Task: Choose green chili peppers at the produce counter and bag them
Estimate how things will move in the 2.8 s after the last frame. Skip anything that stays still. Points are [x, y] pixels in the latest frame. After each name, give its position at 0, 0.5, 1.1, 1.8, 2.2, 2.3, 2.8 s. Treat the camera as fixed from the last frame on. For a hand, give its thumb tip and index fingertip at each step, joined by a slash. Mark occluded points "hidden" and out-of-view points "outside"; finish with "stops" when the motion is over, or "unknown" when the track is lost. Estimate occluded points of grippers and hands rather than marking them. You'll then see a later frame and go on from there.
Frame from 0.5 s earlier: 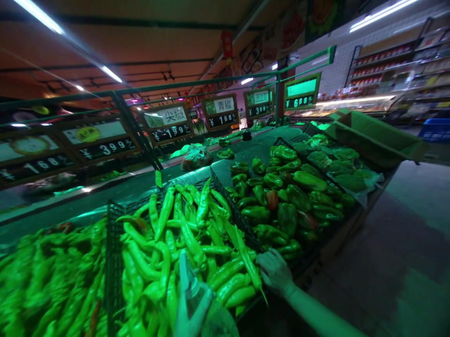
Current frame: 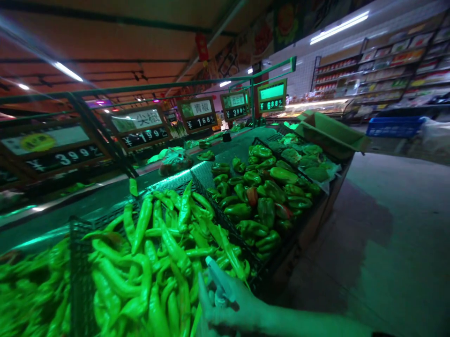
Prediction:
clear plastic spray bottle: [224, 314] [270, 279] [331, 238] [320, 249] [334, 214] [328, 216] [304, 215]
right hand: [206, 330]/[202, 267] [261, 259]/[250, 244] [316, 212]/[313, 208] [286, 239]/[281, 229] [306, 189]/[303, 190] [297, 195]/[294, 195] [273, 201]/[273, 199]

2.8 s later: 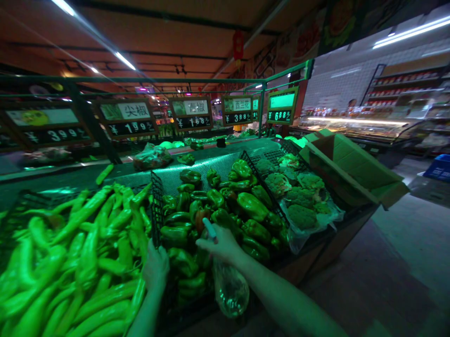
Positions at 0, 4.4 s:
clear plastic spray bottle: [228, 280] [348, 223]
right hand: [196, 245]/[206, 240] [323, 196]/[321, 193]

